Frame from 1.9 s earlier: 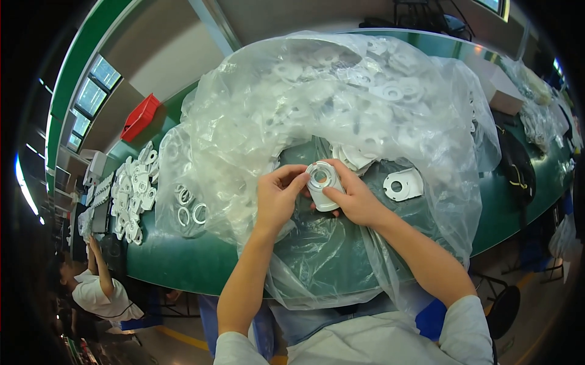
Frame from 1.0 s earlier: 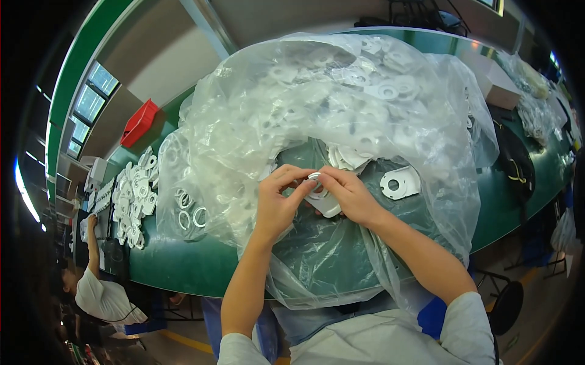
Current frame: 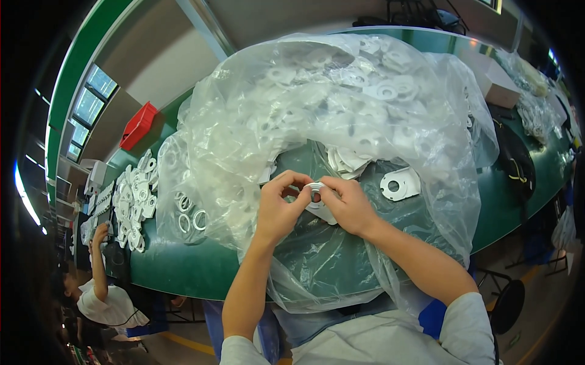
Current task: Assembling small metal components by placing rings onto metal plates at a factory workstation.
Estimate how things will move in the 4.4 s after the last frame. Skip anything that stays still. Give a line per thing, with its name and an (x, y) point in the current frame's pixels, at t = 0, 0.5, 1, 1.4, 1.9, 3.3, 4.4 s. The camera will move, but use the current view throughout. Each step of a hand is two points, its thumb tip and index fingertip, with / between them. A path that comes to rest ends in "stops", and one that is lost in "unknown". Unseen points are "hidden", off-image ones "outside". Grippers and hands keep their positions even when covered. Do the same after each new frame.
white metal plate with hole: (319, 204) (320, 207) (325, 211) (327, 209) (322, 202) (319, 182) (324, 187)
white split ring: (314, 193) (317, 196) (319, 204) (321, 203) (320, 193) (318, 172) (319, 176)
left hand: (310, 189)/(311, 184) (313, 192)/(312, 188) (306, 201)/(310, 190) (310, 197)/(310, 190) (311, 191)/(313, 188) (319, 189)/(319, 170) (305, 180)/(311, 170)
right hand: (322, 190)/(321, 194) (324, 192)/(324, 199) (324, 178)/(321, 199) (325, 187)/(328, 197) (326, 190)/(322, 192) (323, 188)/(315, 170) (328, 181)/(318, 175)

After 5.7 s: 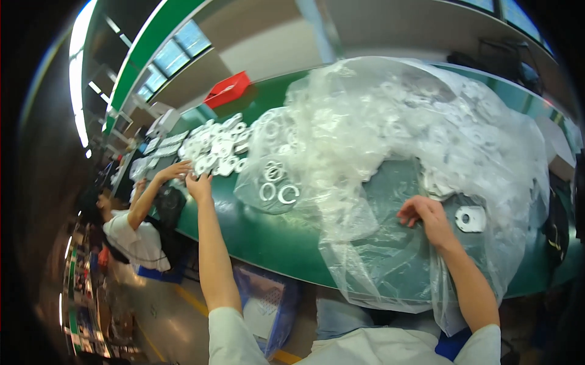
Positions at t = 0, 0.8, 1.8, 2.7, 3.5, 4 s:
white metal plate with hole: (471, 219) (469, 223) (450, 208) (452, 206) (402, 219) (406, 209)
round metal washer: hidden (524, 192) (436, 221) (453, 201) (399, 209) (403, 202)
white split ring: (289, 194) (289, 194) (289, 194) (289, 194) (269, 193) (389, 181)
left hand: (202, 173)/(191, 170) (450, 232)/(456, 222) (442, 197)/(447, 205) (448, 205)/(454, 199) (276, 195)/(274, 190) (379, 173)/(381, 173)
right hand: (413, 200)/(400, 212) (526, 202)/(526, 196) (443, 233)/(441, 226) (458, 210)/(458, 193) (399, 214)/(393, 210) (407, 200)/(396, 193)

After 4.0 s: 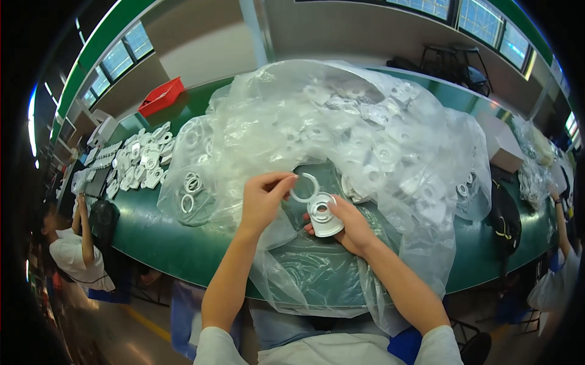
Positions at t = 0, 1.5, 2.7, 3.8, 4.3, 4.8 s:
white metal plate with hole: (324, 215) (322, 215) (324, 219) (322, 213) (251, 223) (155, 177)
white split ring: (304, 187) (319, 205) (321, 206) (319, 204) hidden hidden
left hand: (292, 180)/(296, 180) (307, 195)/(309, 193) (311, 201)/(314, 191) (316, 213)/(318, 194) (228, 216)/(231, 216) (159, 187)/(152, 177)
right hand: (326, 206)/(315, 199) (322, 216)/(316, 194) (332, 199)/(317, 206) (322, 218)/(315, 203) (323, 218)/(315, 214) (332, 243)/(329, 234)

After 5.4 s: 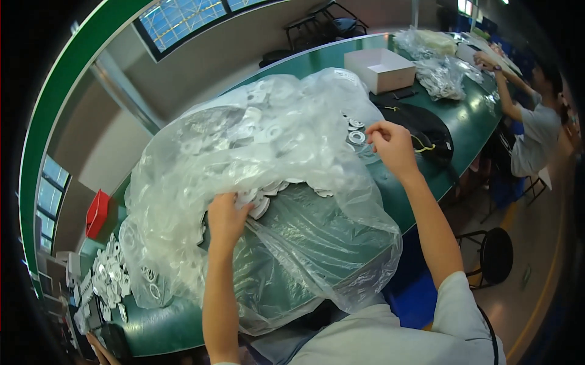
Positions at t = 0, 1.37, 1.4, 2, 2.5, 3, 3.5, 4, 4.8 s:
white metal plate with hole: (245, 201) (217, 247) (216, 247) (225, 254) (223, 252) (222, 252) (224, 251) (223, 251) (221, 259)
round metal washer: (356, 137) (218, 232) (217, 232) (223, 248) (219, 246) (218, 246) (220, 244) (220, 244) (219, 254)
white split ring: (154, 291) (154, 291) (154, 291) (148, 284) (207, 240) (221, 245) (223, 242) (223, 242) (223, 250)
left hand: (249, 204)/(239, 192) (219, 241)/(219, 231) (217, 241)/(217, 231) (155, 287)/(152, 285) (198, 243)/(200, 236) (210, 244)/(214, 242) (210, 246)/(210, 240) (215, 247)/(219, 243) (220, 254)/(219, 244)
right hand: (373, 136)/(366, 135) (231, 234)/(226, 217) (230, 235)/(226, 222) (234, 241)/(228, 241) (231, 236)/(224, 241) (230, 238)/(224, 240) (233, 251)/(225, 237) (234, 252)/(226, 243) (227, 249)/(231, 259)

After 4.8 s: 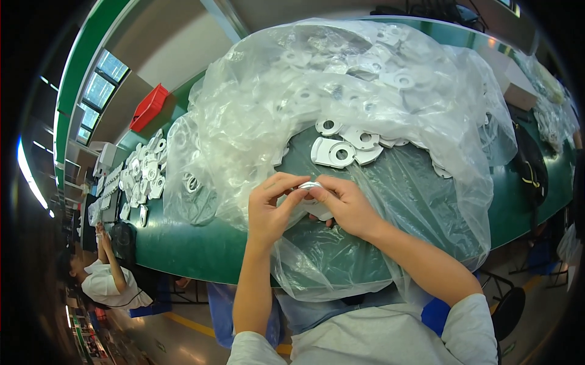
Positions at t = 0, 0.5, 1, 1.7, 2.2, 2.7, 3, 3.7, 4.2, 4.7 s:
white metal plate with hole: (314, 201) (314, 203) (312, 193) (153, 206) stops
white metal plate with hole: (334, 153) (334, 153) (334, 153) (334, 153) (322, 158) (344, 179) (361, 183) (362, 176) (327, 160) (313, 191)
round metal washer: hidden hidden hidden hidden (488, 119) (478, 116) (468, 160) (361, 165) (325, 149) (310, 183)
left hand: (303, 189)/(306, 178) (304, 185)/(304, 179) (303, 190)/(301, 172) (163, 207)/(152, 202) (326, 175)/(323, 162) (333, 184)/(338, 154) (351, 186)/(351, 163) (352, 182)/(353, 154) (314, 174)/(311, 148) (199, 184)/(194, 181)
right hand: (314, 187)/(310, 200) (318, 180)/(312, 198) (316, 198)/(306, 186) (309, 197)/(306, 203) (489, 146)/(482, 142) (478, 122)/(482, 118) (459, 164)/(462, 155) (365, 195)/(366, 171) (338, 166)/(345, 138) (322, 191)/(314, 177)

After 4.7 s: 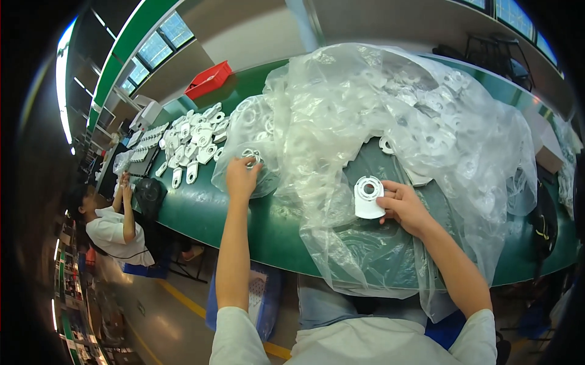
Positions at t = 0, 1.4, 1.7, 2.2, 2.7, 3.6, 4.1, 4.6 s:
white metal plate with hole: (369, 197) (375, 199) (376, 199) (373, 202) (375, 203) (384, 192) stops
round metal washer: (368, 189) (371, 190) (371, 189) (369, 193) (370, 194) (382, 182) stops
white split ring: (250, 160) (346, 167) (354, 174) (363, 191) (368, 193) (381, 181) stops
left hand: (254, 163)/(250, 159) (346, 156)/(348, 153) (350, 162)/(354, 160) (365, 175)/(365, 175) (371, 182)/(371, 179) (366, 171)/(368, 169) (369, 179)/(371, 176) (371, 180)/(375, 171)
right hand: (378, 199)/(370, 186) (379, 199)/(370, 186) (379, 197)/(371, 185) (379, 210)/(368, 189) (379, 210)/(367, 189) (383, 194)/(381, 180) (383, 193)/(379, 180) (389, 182)/(377, 192)

